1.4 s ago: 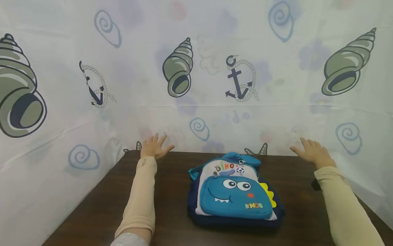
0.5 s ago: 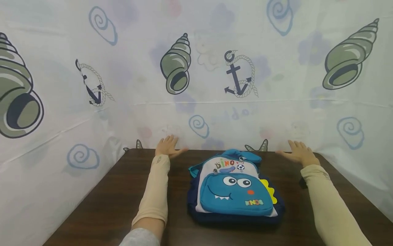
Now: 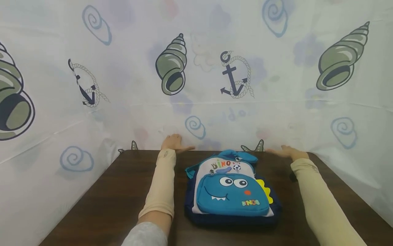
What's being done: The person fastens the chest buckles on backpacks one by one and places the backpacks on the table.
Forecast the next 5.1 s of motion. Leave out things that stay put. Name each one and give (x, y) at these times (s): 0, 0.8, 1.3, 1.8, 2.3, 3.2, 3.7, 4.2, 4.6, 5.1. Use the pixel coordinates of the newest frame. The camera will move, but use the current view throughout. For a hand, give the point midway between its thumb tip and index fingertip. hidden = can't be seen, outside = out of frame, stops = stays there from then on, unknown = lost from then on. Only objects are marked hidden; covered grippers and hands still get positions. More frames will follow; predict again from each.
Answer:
left hand: (182, 145) (183, 157) (187, 165) (187, 168) (191, 183) (201, 180) (200, 179) (197, 178) stops
right hand: (270, 149) (269, 165) (266, 173) (260, 177) (262, 182) (254, 184) stops

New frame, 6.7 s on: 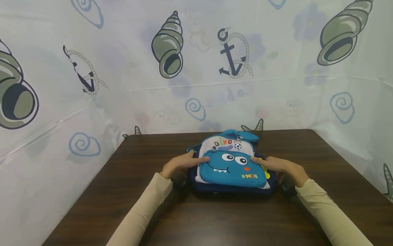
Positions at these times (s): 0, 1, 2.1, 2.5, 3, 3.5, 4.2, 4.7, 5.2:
left hand: (196, 156) (190, 154) (192, 151) (192, 150) (191, 150) (192, 149) (192, 147) (193, 145) (191, 141)

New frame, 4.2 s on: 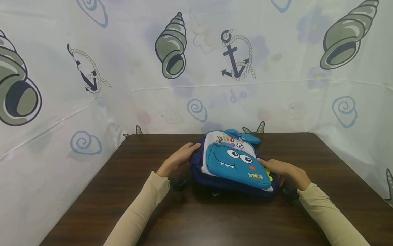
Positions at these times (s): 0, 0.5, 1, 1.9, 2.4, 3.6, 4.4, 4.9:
left hand: (194, 148) (194, 146) (193, 142) (191, 142) (193, 141) (197, 137) (192, 139) (197, 136)

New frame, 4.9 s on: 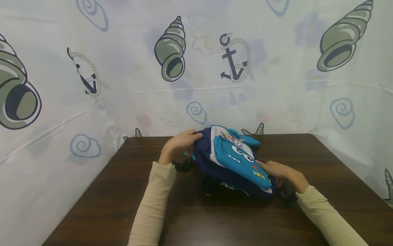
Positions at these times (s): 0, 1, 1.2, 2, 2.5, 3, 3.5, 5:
blue dinosaur backpack: (235, 161) (236, 159) (236, 158) (236, 157) (239, 155) (240, 155) (240, 155) (243, 153)
left hand: (197, 138) (201, 130) (202, 127) (204, 123) (207, 121) (208, 120) (209, 119) (217, 116)
right hand: (254, 167) (253, 168) (254, 168) (254, 168) (254, 169) (254, 170) (254, 171) (253, 176)

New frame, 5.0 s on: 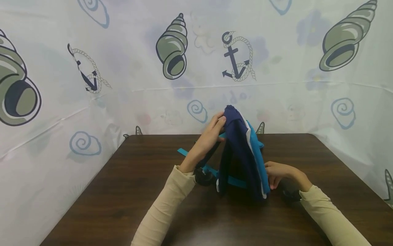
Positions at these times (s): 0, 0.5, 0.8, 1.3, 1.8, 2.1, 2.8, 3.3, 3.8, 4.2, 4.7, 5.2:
blue dinosaur backpack: (244, 152) (247, 152) (247, 153) (246, 152) (248, 152) (248, 151) (254, 153) (255, 153) (254, 152) (255, 152) stops
left hand: (219, 115) (222, 116) (222, 115) (222, 115) (223, 114) (224, 114) (230, 117) (240, 157) (246, 166) (247, 166) (245, 168) (245, 171)

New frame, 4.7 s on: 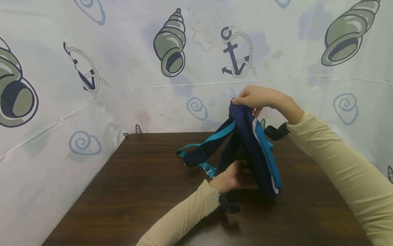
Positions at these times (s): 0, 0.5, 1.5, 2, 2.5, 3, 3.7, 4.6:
blue dinosaur backpack: (255, 148) (257, 149) (260, 147) (262, 146) (258, 145) (261, 145) (264, 147) (268, 147)
left hand: (246, 166) (245, 169) (241, 167) (241, 165) (237, 161) (236, 160) stops
right hand: (231, 108) (235, 109) (244, 107) (253, 107) (253, 107) (261, 108) (272, 106) (282, 113)

